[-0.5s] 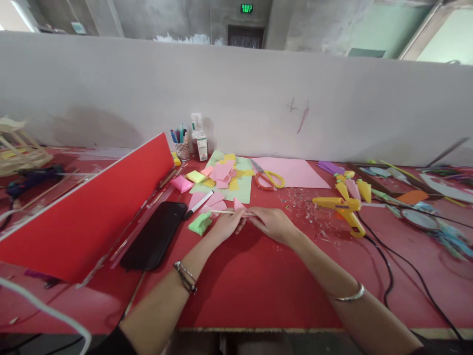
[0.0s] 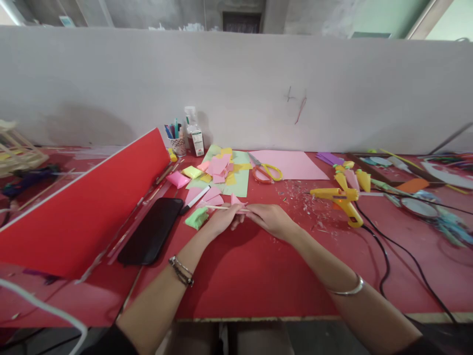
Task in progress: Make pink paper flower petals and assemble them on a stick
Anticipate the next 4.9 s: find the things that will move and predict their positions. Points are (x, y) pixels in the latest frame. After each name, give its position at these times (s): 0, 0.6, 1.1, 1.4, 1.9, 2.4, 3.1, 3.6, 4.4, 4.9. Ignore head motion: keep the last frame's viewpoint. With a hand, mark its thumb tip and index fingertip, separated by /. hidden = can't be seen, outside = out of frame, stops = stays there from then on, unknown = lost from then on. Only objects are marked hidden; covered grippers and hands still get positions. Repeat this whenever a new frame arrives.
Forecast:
left hand: (243, 203)/(240, 223) (243, 203)/(244, 217) (241, 202)/(245, 217) (239, 206)/(245, 218) (244, 203)/(241, 218) (247, 206)/(242, 215) (242, 204)/(240, 212) (241, 202)/(236, 218) (244, 204)/(237, 221) (241, 203)/(241, 222)
right hand: (246, 214)/(241, 216) (248, 212)/(240, 213) (248, 213)/(242, 217) (247, 213)/(243, 218) (247, 210)/(245, 219) (248, 210)/(244, 217) (245, 213)/(241, 213) (244, 211)/(241, 215) (246, 211)/(241, 214) (248, 209)/(251, 217)

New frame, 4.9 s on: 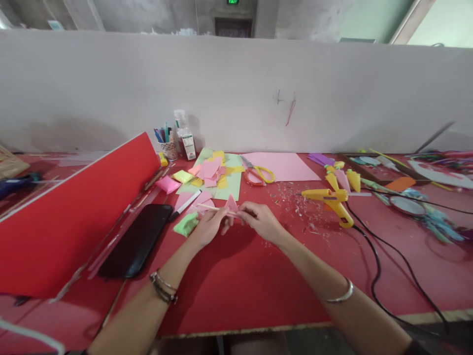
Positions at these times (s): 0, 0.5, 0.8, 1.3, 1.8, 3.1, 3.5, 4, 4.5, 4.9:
left hand: (230, 207)/(230, 227) (228, 205)/(230, 226) (228, 205)/(231, 225) (232, 206)/(229, 219) (233, 208)/(229, 215) (235, 210)/(233, 220) (235, 207)/(235, 219) (233, 207)/(234, 218) (231, 207)/(233, 216) (231, 206)/(230, 215)

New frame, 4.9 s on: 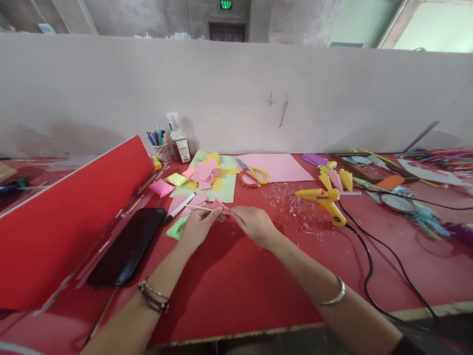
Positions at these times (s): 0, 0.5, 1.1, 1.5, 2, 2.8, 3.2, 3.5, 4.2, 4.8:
pink paper petal: (219, 206) (219, 205) (223, 207) (223, 208) (221, 207) (224, 208) (227, 211) (224, 216) stops
right hand: (232, 215)/(228, 219) (233, 215)/(229, 214) (229, 218)/(229, 221) (231, 218)/(231, 222) (231, 217)/(230, 219) (233, 218)/(233, 220) (230, 218)/(233, 233) (227, 219)/(235, 237) (222, 219)/(227, 232) (220, 223)/(225, 230)

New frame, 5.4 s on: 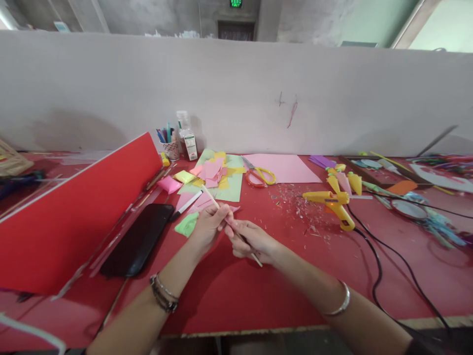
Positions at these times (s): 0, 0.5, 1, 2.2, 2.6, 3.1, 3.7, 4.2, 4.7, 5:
thin wooden stick: (230, 224) (231, 223) (251, 219) (248, 202) stops
pink paper petal: (229, 220) (224, 215) (196, 199) (231, 203) (234, 202) (230, 204) (236, 206) stops
left hand: (233, 207)/(230, 221) (226, 199)/(223, 208) (196, 189)/(191, 191) (233, 208)/(230, 196) (234, 211)/(234, 197) (228, 206)/(228, 198) (231, 214)/(233, 206) (237, 214)/(239, 205) (234, 212)/(235, 202) (234, 213)/(234, 200)
right hand: (229, 218)/(231, 236) (229, 221)/(225, 232) (245, 218)/(240, 220) (240, 211)/(236, 212) (238, 209)/(233, 212) (238, 211)/(237, 214) (239, 212)/(239, 212) (241, 215)/(235, 216) (244, 213)/(240, 212) (241, 213)/(241, 213)

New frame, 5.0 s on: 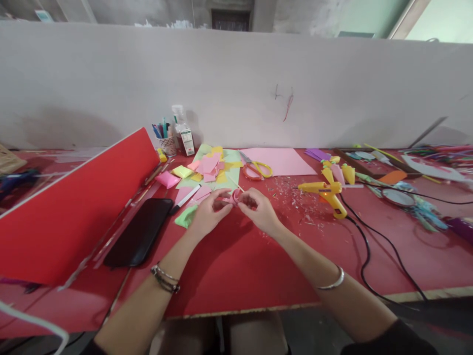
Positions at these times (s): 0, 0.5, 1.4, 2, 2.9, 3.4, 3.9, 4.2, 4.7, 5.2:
left hand: (232, 204)/(232, 193) (232, 204)/(232, 195) (218, 192)/(218, 193) (232, 204)/(232, 193) (231, 206)/(234, 194) (221, 197)/(231, 196) (214, 194)/(228, 195) (225, 197)/(228, 187) (232, 203)/(235, 200) (233, 206)/(235, 200)

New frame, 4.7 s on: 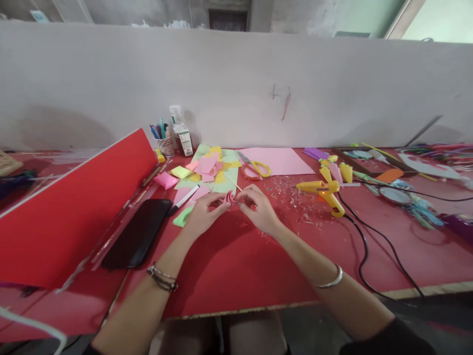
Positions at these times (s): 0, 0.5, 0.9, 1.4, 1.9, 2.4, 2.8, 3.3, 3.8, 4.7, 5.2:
pink paper petal: (231, 197) (231, 197) (230, 200) (233, 203) (233, 197) (232, 200) (228, 202) (241, 193) (242, 198) (243, 203) hidden
small pink paper piece: hidden hidden hidden hidden hidden hidden hidden (224, 200) (224, 199) (227, 202) (232, 211)
left hand: (230, 203)/(233, 200) (231, 206)/(233, 200) (228, 207)/(235, 199) (225, 199)/(229, 192) (231, 207)/(231, 196) (228, 207)/(231, 196) (219, 197)/(219, 198) (217, 198)/(219, 197) (224, 199)/(225, 201) (223, 200)/(224, 201) (231, 203)/(236, 203)
right hand: (238, 203)/(235, 203) (237, 200)/(234, 201) (238, 202)/(235, 202) (240, 204)/(236, 204) (237, 202)/(235, 203) (237, 203)/(236, 204) (234, 206)/(234, 206) (244, 196)/(242, 198) (245, 205)/(245, 207) (242, 200)/(241, 198) (232, 208)/(237, 206)

